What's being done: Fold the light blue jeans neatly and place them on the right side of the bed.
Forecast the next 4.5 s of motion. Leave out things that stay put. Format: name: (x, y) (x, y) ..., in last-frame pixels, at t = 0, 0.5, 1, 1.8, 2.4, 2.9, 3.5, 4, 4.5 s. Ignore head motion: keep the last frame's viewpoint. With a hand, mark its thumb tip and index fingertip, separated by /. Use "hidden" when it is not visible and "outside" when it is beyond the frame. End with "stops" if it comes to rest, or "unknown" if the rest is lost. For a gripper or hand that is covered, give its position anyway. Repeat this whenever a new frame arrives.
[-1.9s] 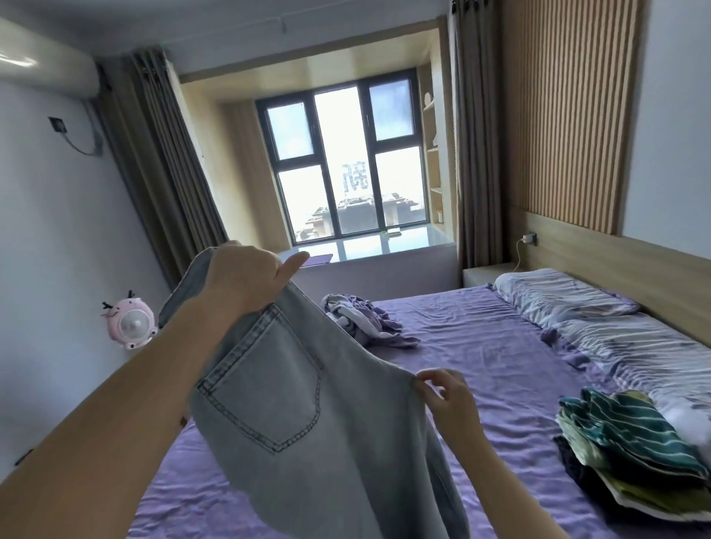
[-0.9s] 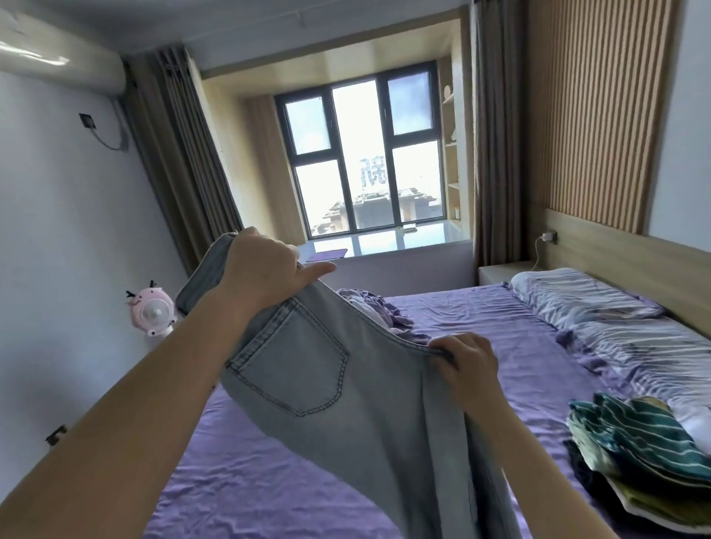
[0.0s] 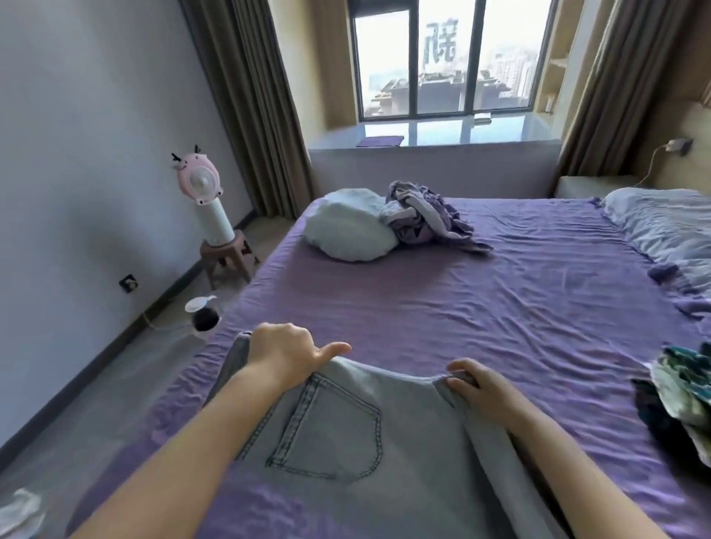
light blue jeans: (411, 456) (364, 469) (344, 447) (372, 466) (380, 467) (410, 467) (416, 440) (407, 448) (401, 452)
left hand: (345, 351)/(299, 356) (290, 420)/(262, 416) (282, 400)/(267, 395) (371, 435)/(363, 409) (441, 499)/(450, 493) (474, 416)/(470, 418) (472, 427)/(476, 408) (509, 530)/(503, 520) (436, 428)/(425, 426)
right hand: (449, 385)/(446, 373) (369, 415)/(369, 416) (348, 400)/(347, 387) (402, 447)/(405, 427) (501, 521)/(500, 515) (532, 425)/(537, 421) (534, 439)/(554, 430) (520, 532)/(541, 510) (534, 528)/(549, 517)

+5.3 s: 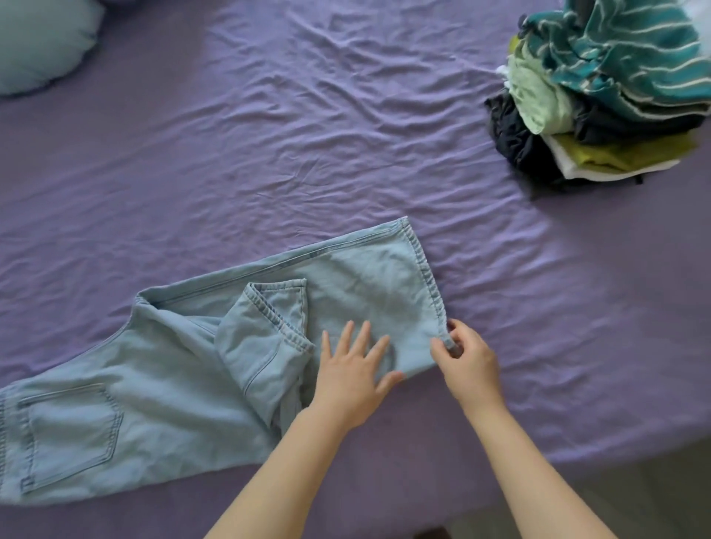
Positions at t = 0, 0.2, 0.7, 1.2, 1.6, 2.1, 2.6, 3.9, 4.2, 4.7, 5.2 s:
light blue jeans: (222, 372) (232, 374) (318, 350) (346, 327) (268, 344) (242, 358) (211, 370) (250, 345) (255, 335) (267, 326) (237, 339)
left hand: (399, 368)/(386, 331) (395, 330)/(391, 303) (393, 232)/(386, 227) (409, 201)/(408, 196) (368, 320)/(379, 305) (316, 380)/(306, 339) (298, 378)/(270, 337) (272, 280)/(271, 284) (254, 257)/(251, 271) (279, 253)/(272, 259) (347, 348)/(348, 339)
right hand: (434, 341)/(437, 337) (430, 343)/(441, 350) (435, 349)/(458, 359) (457, 332)/(486, 349) (413, 349)/(409, 327) (352, 355)/(352, 329) (353, 334)/(352, 330) (430, 258)/(437, 249) (443, 244)/(444, 236) (419, 213)/(428, 204) (439, 327)/(453, 300)

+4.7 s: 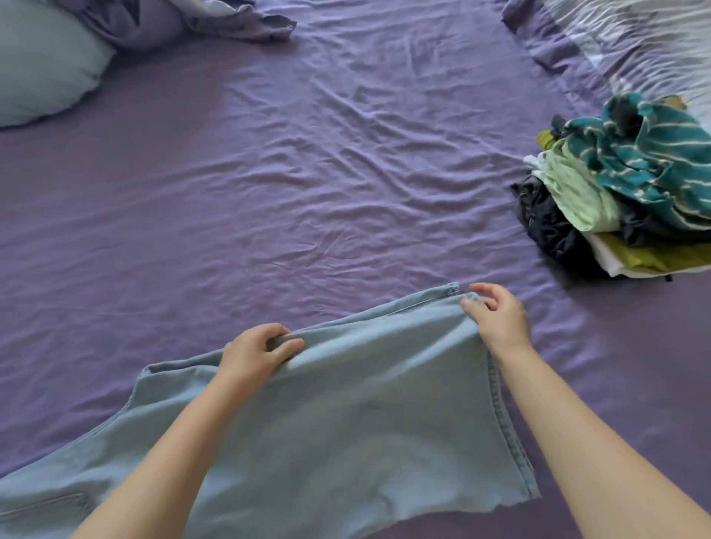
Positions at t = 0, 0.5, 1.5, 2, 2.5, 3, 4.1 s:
light blue jeans: (283, 433) (244, 452) (263, 493) (222, 520) outside (298, 471) (273, 460)
left hand: (300, 339)/(292, 346) (385, 468)/(382, 452) outside outside/(230, 537) (259, 526)/(269, 482) outside/(374, 484) (199, 362)/(207, 340)
right hand: (459, 301)/(466, 291) (483, 434)/(496, 402) (534, 414)/(556, 388) (539, 299)/(558, 262) (517, 338)/(512, 288) (600, 434)/(599, 387) (290, 405)/(291, 361)

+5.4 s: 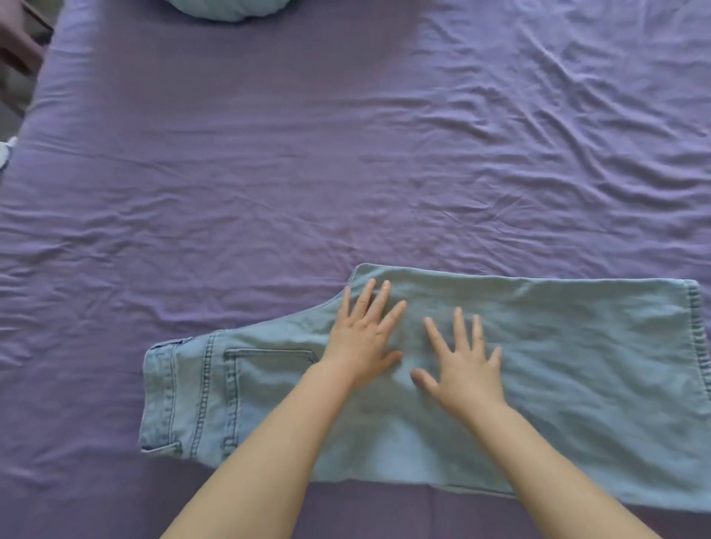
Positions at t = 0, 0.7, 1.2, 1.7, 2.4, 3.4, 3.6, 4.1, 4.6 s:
light blue jeans: (417, 395) (439, 354) (482, 364) (504, 363) (503, 371) (537, 370) (525, 369) (517, 370) (584, 432)
left hand: (400, 347)/(401, 293) (182, 402)/(142, 392) (279, 378)/(322, 360) (449, 426)/(431, 400) (387, 388)/(357, 364) (614, 429)/(588, 381) (606, 414)/(544, 364) (610, 408)/(566, 398) outside/(698, 493)
right hand: (410, 364)/(426, 314) (306, 449)/(293, 398) (309, 380)/(317, 339) (510, 409)/(520, 368) (484, 425)/(488, 374) outside outside (703, 424)/outside outside

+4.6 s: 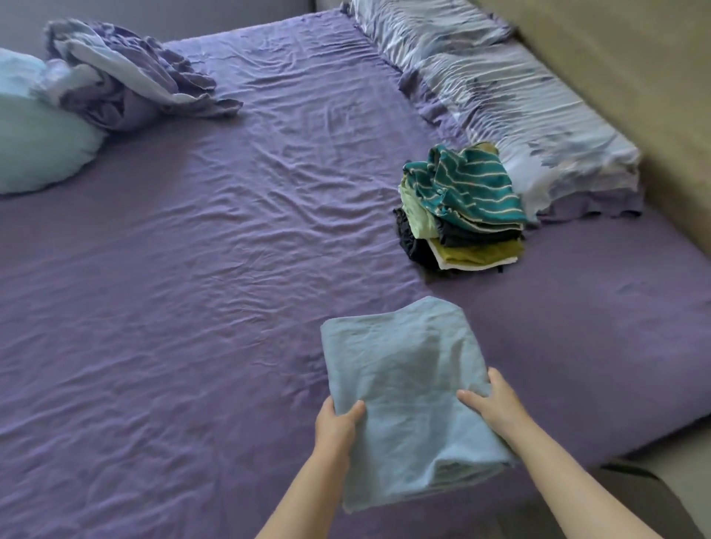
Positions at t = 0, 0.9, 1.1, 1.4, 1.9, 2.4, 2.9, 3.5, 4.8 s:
light blue jeans: (411, 400) (531, 359) (527, 369) (542, 386) (529, 366) stops
stack of folded clothes with teal striped top: (461, 208) (461, 208) (461, 208) (461, 208) (461, 208) (464, 214) (462, 214) (457, 220) (589, 318)
left hand: (365, 403)/(355, 396) (553, 367)/(532, 341) (566, 353)/(545, 304) (543, 351)/(544, 314) (402, 230)/(404, 248) (416, 176)/(432, 200) (450, 180)/(418, 184) (436, 193)/(441, 211) (577, 298)/(559, 302)
right hand: (456, 392)/(469, 379) (643, 327)/(654, 302) (605, 329)/(606, 290) (563, 322)/(553, 296) (527, 189)/(518, 197) (520, 174)/(487, 198) (496, 193)/(488, 196) (495, 194)/(484, 204) (646, 284)/(624, 290)

